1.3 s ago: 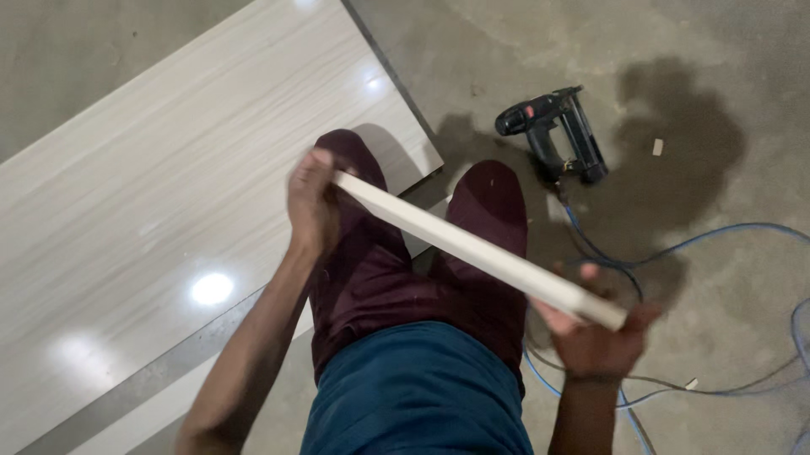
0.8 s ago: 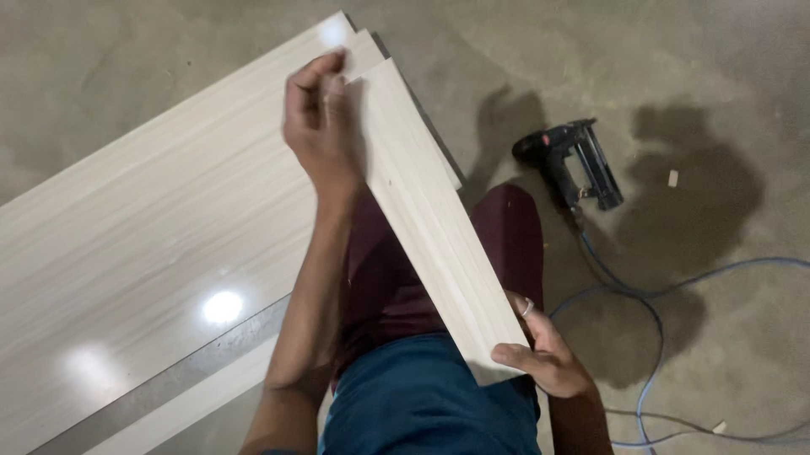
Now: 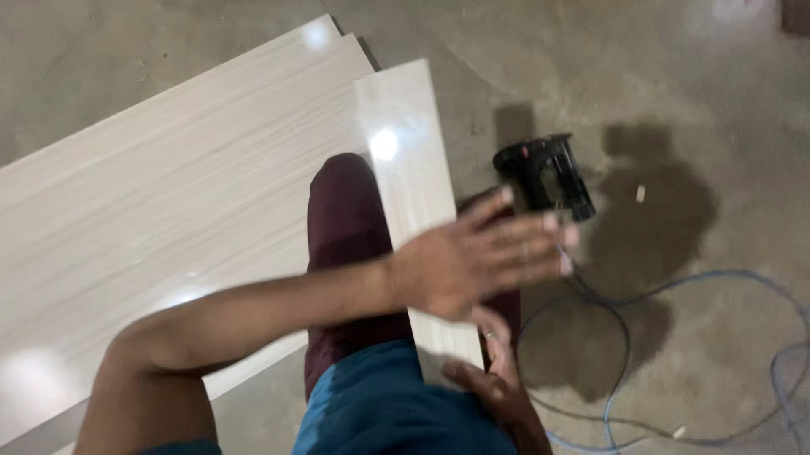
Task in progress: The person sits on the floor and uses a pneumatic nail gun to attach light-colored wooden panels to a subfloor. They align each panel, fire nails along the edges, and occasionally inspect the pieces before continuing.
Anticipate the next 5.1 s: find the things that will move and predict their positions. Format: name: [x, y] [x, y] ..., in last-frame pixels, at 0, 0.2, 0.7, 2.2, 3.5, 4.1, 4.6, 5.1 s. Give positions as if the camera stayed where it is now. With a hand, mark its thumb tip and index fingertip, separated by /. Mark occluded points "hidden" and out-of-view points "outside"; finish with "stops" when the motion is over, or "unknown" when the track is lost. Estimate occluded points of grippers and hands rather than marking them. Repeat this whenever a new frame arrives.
short light wood-grain plank: [420, 209] [437, 229] [496, 194] [510, 176] [521, 188] [511, 181] stops
left hand: [516, 348]/[584, 259] [469, 107]/[445, 76] [442, 196]/[451, 149] [488, 279]/[434, 187] [519, 285]/[488, 245] [516, 292]/[486, 239] [521, 295]/[492, 234] [530, 225]/[477, 184]
right hand: [451, 363]/[452, 315] [459, 365]/[463, 308] [445, 364]/[461, 313] [556, 302]/[503, 258] [517, 318]/[488, 288] [519, 314]/[488, 281] [523, 312]/[496, 278] [524, 305]/[499, 267]

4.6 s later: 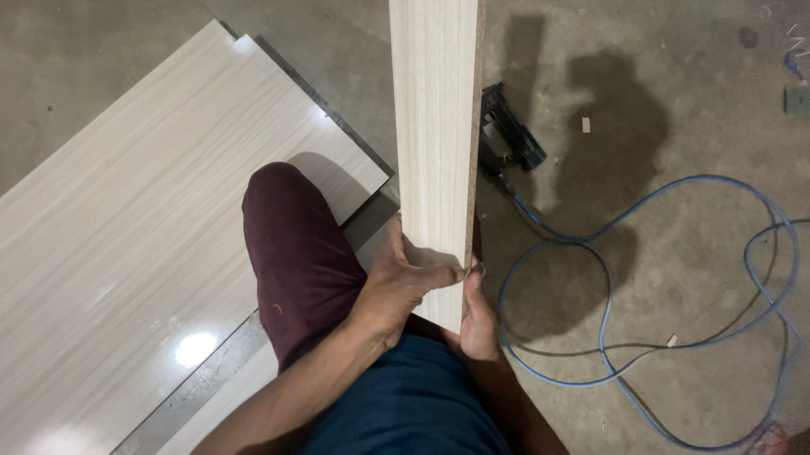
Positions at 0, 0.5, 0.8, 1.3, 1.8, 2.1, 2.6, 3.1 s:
short light wood-grain plank: [437, 158] [430, 158] [450, 165] [472, 171] [469, 167] [459, 179] [491, 138] [431, 87]
left hand: [460, 266]/[427, 214] [453, 198]/[398, 170] [365, 139]/[390, 139] [422, 219]/[427, 197] [423, 277]/[422, 211] [402, 275]/[414, 223] [405, 258]/[404, 224] [379, 201]/[376, 188]
right hand: [479, 277]/[450, 250] [475, 271]/[448, 240] [498, 250]/[438, 228] [475, 234]/[472, 206] [471, 240]/[464, 211] [465, 243]/[451, 221] [460, 218]/[463, 186] [440, 132]/[445, 135]

